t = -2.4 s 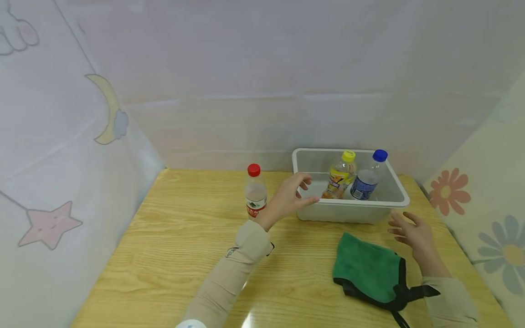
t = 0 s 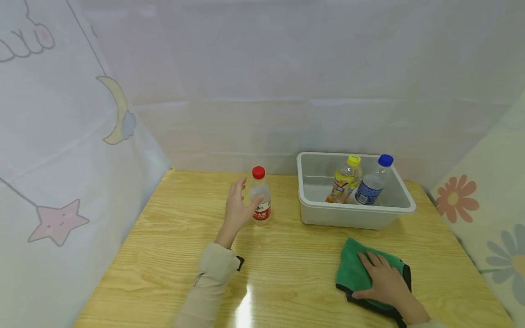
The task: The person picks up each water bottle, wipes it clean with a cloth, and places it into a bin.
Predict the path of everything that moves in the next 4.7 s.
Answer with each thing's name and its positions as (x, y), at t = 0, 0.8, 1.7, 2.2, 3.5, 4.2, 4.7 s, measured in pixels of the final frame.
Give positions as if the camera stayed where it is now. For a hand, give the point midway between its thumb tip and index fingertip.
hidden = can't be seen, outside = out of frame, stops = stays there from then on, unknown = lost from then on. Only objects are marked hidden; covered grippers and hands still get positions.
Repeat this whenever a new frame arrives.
clear water bottle with red cap: (260, 196) (260, 196) (266, 201) (275, 217) (286, 234) stops
green cloth with black trim: (372, 278) (371, 282) (348, 259) (342, 253) (317, 241) (311, 240) (312, 247)
left hand: (260, 187) (264, 183) (271, 191) (281, 206) (292, 222) stops
right hand: (361, 276) (363, 268) (351, 244) (347, 235) (320, 224) (311, 225) (311, 230)

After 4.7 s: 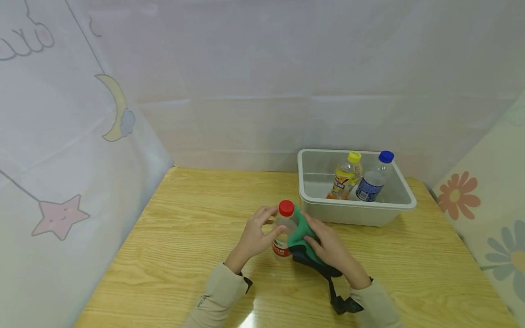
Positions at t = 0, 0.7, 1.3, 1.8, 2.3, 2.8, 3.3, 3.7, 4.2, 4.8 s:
green cloth with black trim: (309, 243) (309, 254) (311, 256) (316, 245) (316, 238) (310, 234) (309, 235) (309, 235) (308, 241) (309, 252)
right hand: (309, 227) (306, 236) (307, 238) (316, 228) (315, 220) (309, 217) (308, 217) (307, 217) (308, 222) (305, 231)

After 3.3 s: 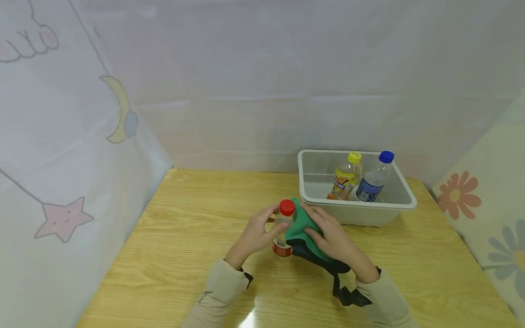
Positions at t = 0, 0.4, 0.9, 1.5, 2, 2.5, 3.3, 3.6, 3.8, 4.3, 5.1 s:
green cloth with black trim: (310, 236) (310, 236) (309, 242) (309, 253) (309, 256) (314, 253) (318, 238) (315, 232) (312, 231) (311, 232) (309, 242)
right hand: (309, 218) (308, 218) (309, 223) (305, 232) (305, 237) (313, 235) (318, 220) (314, 214) (311, 213) (309, 215) (310, 223)

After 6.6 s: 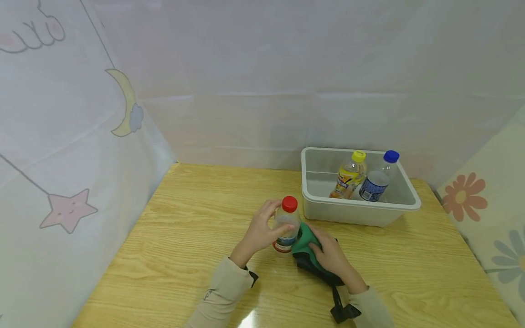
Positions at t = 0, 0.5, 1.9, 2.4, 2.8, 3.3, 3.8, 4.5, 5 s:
green cloth with black trim: (313, 254) (318, 247) (313, 231) (313, 233) (313, 238) (314, 246) (315, 254) (321, 244) (324, 236)
right hand: (314, 234) (322, 228) (315, 214) (313, 216) (314, 219) (313, 226) (310, 234) (319, 226) (321, 218)

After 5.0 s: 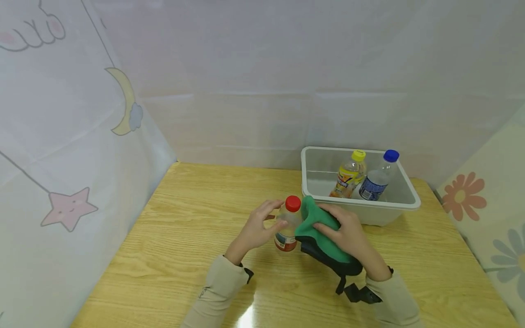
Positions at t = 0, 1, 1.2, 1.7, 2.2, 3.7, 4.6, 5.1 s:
green cloth with black trim: (324, 235) (322, 238) (322, 240) (319, 248) (314, 255) (327, 234) (321, 228) (320, 235)
right hand: (321, 217) (313, 217) (314, 220) (311, 228) (306, 236) (319, 214) (310, 208) (310, 213)

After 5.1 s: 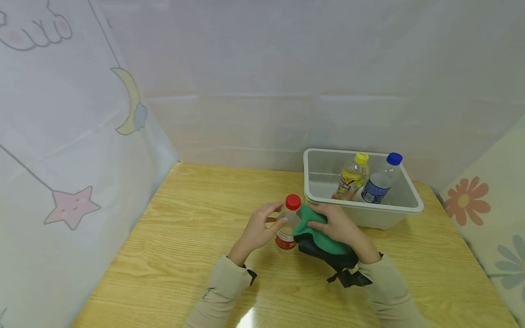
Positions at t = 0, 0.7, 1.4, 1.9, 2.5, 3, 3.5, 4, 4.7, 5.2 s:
green cloth with black trim: (322, 237) (318, 248) (314, 255) (320, 253) (331, 243) (331, 233) (326, 231) (325, 235) (321, 249) (320, 255)
right hand: (312, 215) (309, 227) (306, 238) (313, 232) (324, 222) (322, 213) (315, 210) (315, 214) (314, 227) (311, 238)

